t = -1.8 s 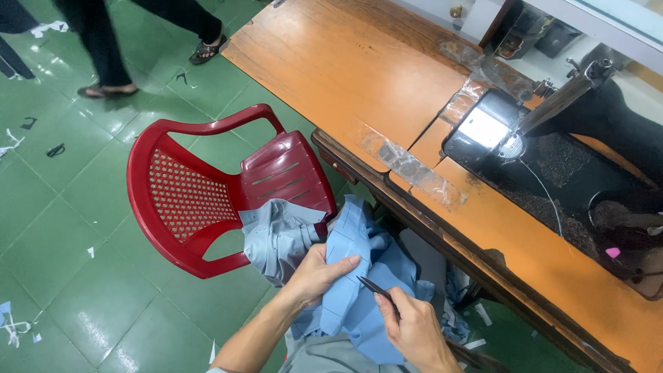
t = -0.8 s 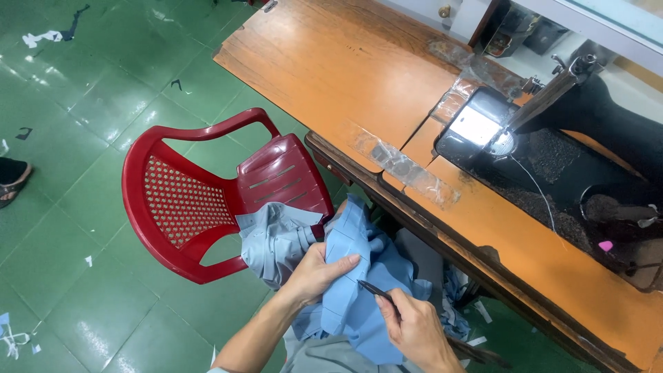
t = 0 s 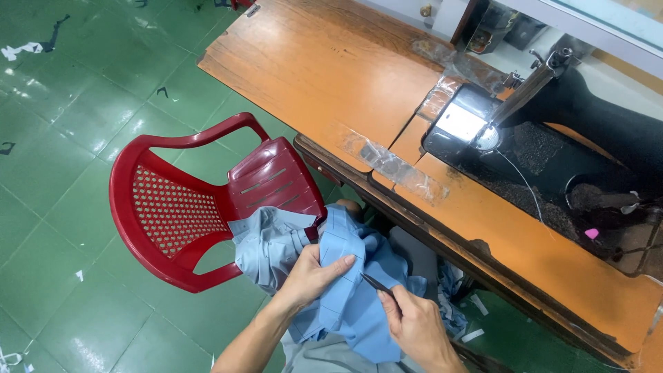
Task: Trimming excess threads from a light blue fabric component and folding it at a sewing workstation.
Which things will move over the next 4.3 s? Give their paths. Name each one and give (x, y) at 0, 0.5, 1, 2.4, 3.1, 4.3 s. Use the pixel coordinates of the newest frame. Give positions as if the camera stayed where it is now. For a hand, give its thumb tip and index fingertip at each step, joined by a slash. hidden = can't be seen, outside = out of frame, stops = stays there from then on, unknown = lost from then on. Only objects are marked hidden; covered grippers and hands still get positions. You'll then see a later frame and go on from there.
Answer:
light blue collared shirt: (354, 286) (355, 288) (360, 285) (376, 269) (371, 277) (371, 275)
large black scissors: (392, 297) (393, 298) (415, 297) (425, 290) (403, 285) (420, 296)
left hand: (353, 258)/(347, 269) (358, 262)/(353, 269) (362, 260)/(363, 265) (337, 246)/(354, 213) (368, 261)/(369, 240) (375, 276)/(386, 256)
right hand: (381, 299)/(389, 305) (382, 299)/(394, 309) (399, 296)/(396, 297) (419, 254)/(418, 276) (400, 280)/(392, 273) (393, 282)/(391, 270)

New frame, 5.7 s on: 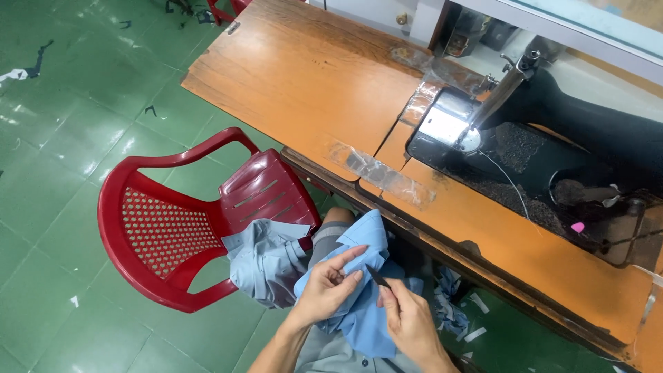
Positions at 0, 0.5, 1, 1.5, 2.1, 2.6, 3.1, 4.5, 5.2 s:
light blue collared shirt: (358, 285) (359, 289) (358, 281) (364, 279) (366, 281) (367, 282) (368, 286) (387, 280) (396, 281)
large black scissors: (390, 290) (394, 299) (407, 306) (416, 316) (418, 319) (439, 309) (525, 235) (539, 296) (613, 285)
left hand: (360, 274)/(367, 249) (365, 283)/(374, 257) (365, 287)/(384, 262) (369, 287)/(388, 267) (373, 283)/(396, 265) (371, 283)/(391, 263) (369, 284)/(380, 262) (381, 289)/(393, 266) (385, 289)/(398, 267)
right hand: (384, 291)/(378, 289) (382, 296)/(381, 306) (385, 287)/(379, 280) (403, 288)/(394, 290) (396, 280)/(383, 279) (411, 296)/(400, 297) (506, 226)/(519, 208) (531, 327)/(533, 295) (594, 295)/(597, 280)

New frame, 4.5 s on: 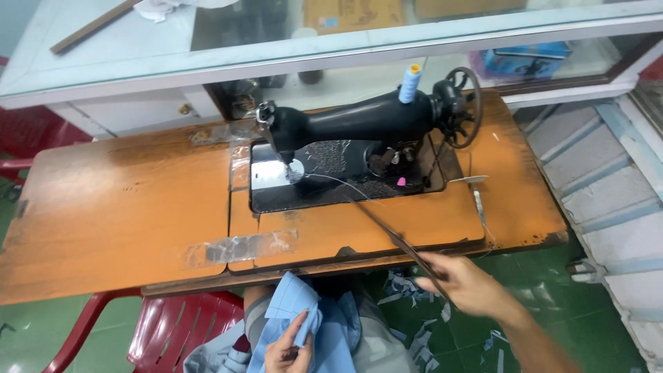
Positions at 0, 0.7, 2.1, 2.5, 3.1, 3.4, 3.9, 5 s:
light blue collared shirt: (311, 326) (318, 321) (249, 356) outside outside outside outside outside
large black scissors: (409, 252) (443, 208) (428, 176) stops
left hand: (311, 338)/(307, 311) (313, 336)/(310, 309) outside/(150, 342) outside outside outside outside outside
right hand: (418, 281)/(410, 252) (438, 223)/(437, 208) unknown

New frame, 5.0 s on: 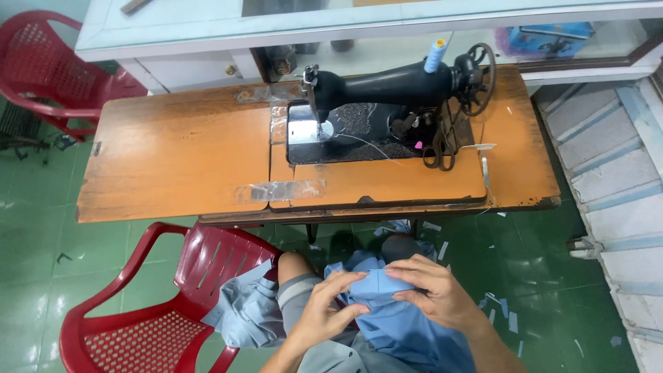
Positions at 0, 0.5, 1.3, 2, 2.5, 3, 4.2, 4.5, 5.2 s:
light blue collared shirt: (396, 309) (394, 307) (392, 295) (385, 280) (401, 273) (381, 275) (363, 311) (327, 292) (341, 281)
left hand: (368, 307)/(366, 275) (365, 297)/(371, 280) (362, 276)/(360, 246) (345, 242)/(337, 217) (361, 242)/(357, 218) (340, 266)/(339, 243) (322, 299)/(316, 298) (282, 274)/(283, 282) (311, 286)/(312, 285)
right hand: (392, 298)/(385, 271) (376, 292)/(366, 264) (368, 265)/(367, 256) (439, 304)/(439, 293) (476, 305)/(478, 299) (391, 255)/(393, 240) (359, 260)/(334, 262) (407, 232)/(357, 234) (367, 273)/(365, 238)

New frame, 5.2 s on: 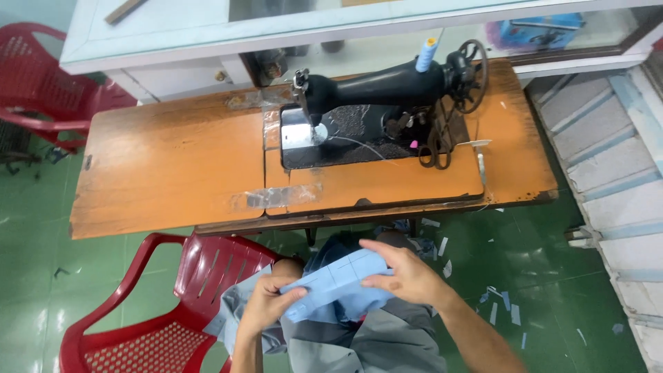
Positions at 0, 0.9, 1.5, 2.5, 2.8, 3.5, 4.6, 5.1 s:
light blue collared shirt: (340, 288) (357, 278) (311, 275) (264, 349) outside (285, 328) (279, 320) (277, 323)
thin dark pointed stick: (478, 127) (478, 127) hidden hidden hidden (272, 319) (259, 299) (300, 296)
left hand: (309, 295)/(311, 293) (290, 267)/(294, 255) (338, 203)/(334, 196) unknown
right hand: (365, 279)/(361, 242) (503, 306)/(470, 253) (476, 121)/(483, 126) (391, 227)/(369, 225) (317, 342)/(310, 338) (289, 327)/(281, 312) (268, 304)/(262, 298) (304, 288)/(308, 296)

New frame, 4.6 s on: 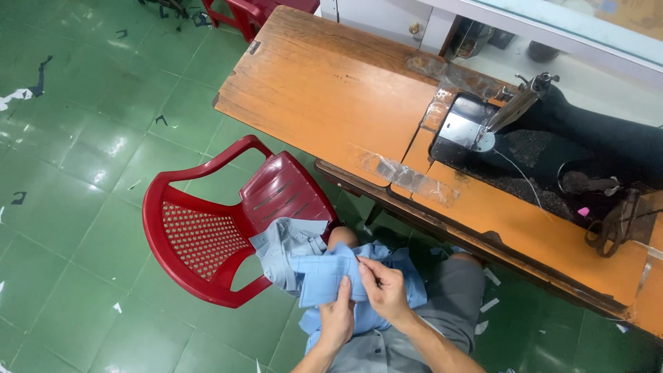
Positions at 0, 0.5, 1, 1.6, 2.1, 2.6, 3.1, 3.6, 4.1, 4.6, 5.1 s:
light blue collared shirt: (352, 285) (349, 286) (339, 285) (359, 284) (373, 277) (438, 290) (490, 289) (504, 291) (480, 289) (485, 291) (478, 290)
thin dark pointed stick: (358, 261) (408, 287) hidden hidden hidden hidden outside stops
left hand: (345, 278)/(349, 270) (323, 267)/(317, 256) (295, 260)/(301, 248) (366, 272)/(390, 276) (395, 277)/(387, 267) (452, 292)/(436, 271) (521, 302)/(505, 275) (530, 313)/(519, 287) (522, 317)/(516, 310) (526, 324)/(500, 323) (531, 336)/(535, 331)
right hand: (362, 269)/(356, 259) (412, 281)/(408, 289) (378, 292)/(383, 304) (453, 294)/(448, 304) outside outside (649, 326)/(647, 304) (583, 346)/(589, 317) (634, 346)/(636, 339) (638, 359)/(649, 349) (588, 351)/(604, 337)

